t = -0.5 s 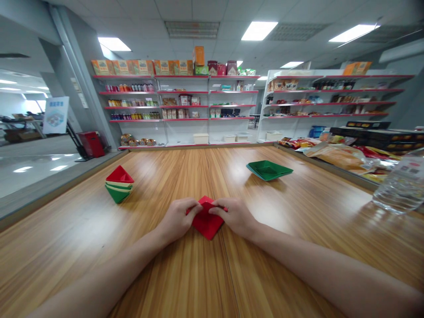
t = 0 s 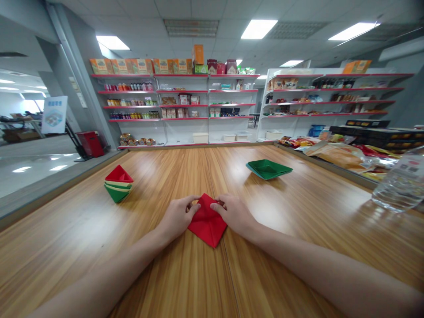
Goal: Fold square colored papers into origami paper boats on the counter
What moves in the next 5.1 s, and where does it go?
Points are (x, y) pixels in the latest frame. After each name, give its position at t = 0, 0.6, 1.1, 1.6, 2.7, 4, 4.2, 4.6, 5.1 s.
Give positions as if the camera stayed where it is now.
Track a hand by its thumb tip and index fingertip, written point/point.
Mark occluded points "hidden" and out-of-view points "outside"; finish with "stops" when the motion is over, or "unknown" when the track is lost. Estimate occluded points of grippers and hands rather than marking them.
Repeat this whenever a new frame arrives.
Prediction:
red origami paper boat: (207, 222) (204, 230) (209, 209) (206, 225) (199, 198) (199, 212) (203, 208) (206, 210) (207, 202)
left hand: (199, 204)/(202, 199) (201, 208)/(199, 205) (197, 199)/(197, 202) (202, 202)/(205, 204) (196, 195)/(200, 192) (203, 204)/(206, 198) (206, 207)/(211, 202) (208, 209)/(204, 218) (198, 197)/(201, 189)
right hand: (213, 203)/(215, 208) (210, 211)/(217, 213) (211, 205)/(213, 192) (209, 206)/(207, 206) (212, 214)/(198, 203) (212, 219)/(211, 221) (207, 217)/(212, 214) (207, 205)/(215, 215) (212, 201)/(211, 196)

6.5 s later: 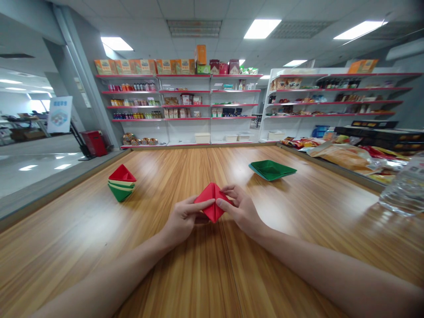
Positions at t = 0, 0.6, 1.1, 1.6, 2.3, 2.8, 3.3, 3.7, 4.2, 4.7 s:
red origami paper boat: (213, 202) (212, 215) (212, 219) (204, 215) (202, 203) (205, 204) (210, 201) (212, 203) (212, 218) (202, 215)
left hand: (205, 209)/(215, 202) (210, 211)/(211, 203) (210, 208)/(209, 206) (196, 195)/(195, 195) (201, 200)/(199, 188) (211, 206)/(207, 193) (216, 215)/(210, 196) (215, 210)/(210, 200) (216, 215)/(216, 207) (205, 199)/(208, 204)
right hand: (220, 200)/(218, 192) (214, 208)/(212, 200) (217, 205)/(216, 202) (218, 205)/(214, 208) (209, 219)/(207, 205) (212, 214)/(208, 211) (218, 205)/(214, 210) (219, 203)/(217, 201) (216, 209)/(220, 217) (212, 209)/(213, 219)

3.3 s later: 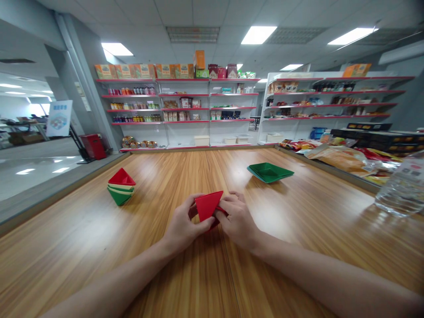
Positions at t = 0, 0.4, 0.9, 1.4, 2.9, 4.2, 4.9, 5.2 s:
red origami paper boat: (208, 205) (210, 207) (210, 221) (200, 219) (189, 219) (209, 206) (207, 204) (210, 202)
left hand: (214, 219)/(208, 199) (213, 214)/(209, 203) (214, 218)/(214, 211) (204, 202)/(207, 208) (171, 185)/(177, 199) (210, 215)/(208, 186) (211, 222)/(201, 182) (218, 221)/(199, 185)
right hand: (216, 209)/(212, 213) (217, 207)/(215, 205) (214, 212)/(218, 221) (210, 212)/(211, 222) (208, 228)/(211, 232) (218, 209)/(208, 212) (216, 210)/(209, 211) (212, 213)/(206, 212)

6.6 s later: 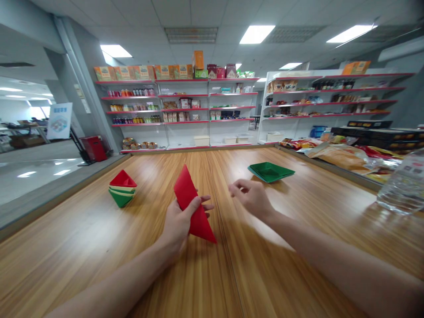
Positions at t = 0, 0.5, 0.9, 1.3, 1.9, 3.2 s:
red origami paper boat: (193, 206) (188, 211) (195, 215) (196, 218) (197, 221) (198, 217)
stack of green, blue and yellow paper boats: (270, 172) (268, 177) (231, 203) (218, 227) (221, 224) (226, 224)
left hand: (203, 197)/(202, 195) (192, 189)/(195, 201) (196, 192)/(203, 205) (197, 195)/(206, 206) (204, 198)/(206, 201) (203, 195)/(202, 191)
right hand: (235, 186)/(235, 192) (268, 179)/(267, 174) (235, 198)/(225, 197) (216, 213)/(214, 208) (222, 210)/(220, 203) (223, 206)/(222, 202)

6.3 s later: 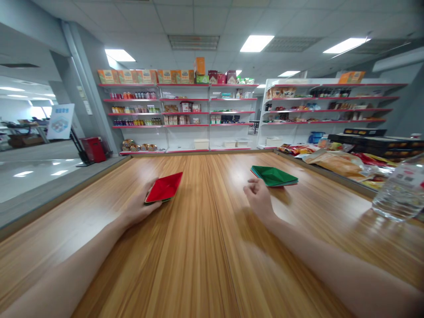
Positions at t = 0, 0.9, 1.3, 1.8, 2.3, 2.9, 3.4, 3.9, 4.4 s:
stack of yellow and green paper boats: (156, 200) (207, 227) (196, 218) (159, 190) (148, 199) stops
red origami paper boat: (165, 187) (220, 217) (220, 211) (219, 215) (215, 223) (212, 221) (210, 230) stops
left hand: (163, 200)/(162, 184) (214, 236)/(219, 213) (199, 227)/(207, 210) (165, 194)/(161, 178) (206, 236)/(215, 221) (203, 238)/(211, 224) (204, 245)/(218, 225) (207, 248)/(213, 231) (206, 246)/(209, 231)

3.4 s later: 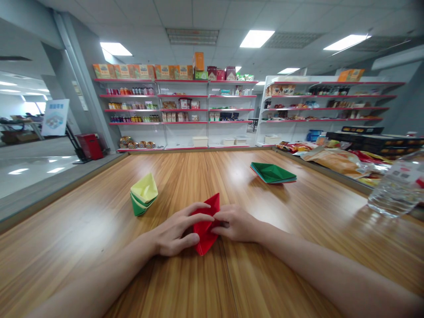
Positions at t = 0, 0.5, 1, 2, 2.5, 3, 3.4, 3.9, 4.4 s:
red origami paper boat: (207, 226) (209, 227) (209, 227) (209, 224) (206, 224) (206, 224) (208, 219) (210, 207) (204, 217)
left hand: (201, 241)/(216, 221) (204, 244)/(210, 227) (203, 242)/(207, 227) (204, 241)/(210, 233) (206, 238)/(208, 237) (206, 237)/(210, 238) (205, 237)/(208, 234) (199, 233)/(203, 230) (199, 217)/(198, 219)
right hand: (213, 231)/(212, 227) (216, 215)/(211, 213) (219, 208)/(210, 201) (227, 197)/(226, 199) (215, 230)/(210, 223) (210, 234)/(210, 229) (215, 223)/(213, 223) (224, 207)/(223, 211) (216, 213)/(220, 217)

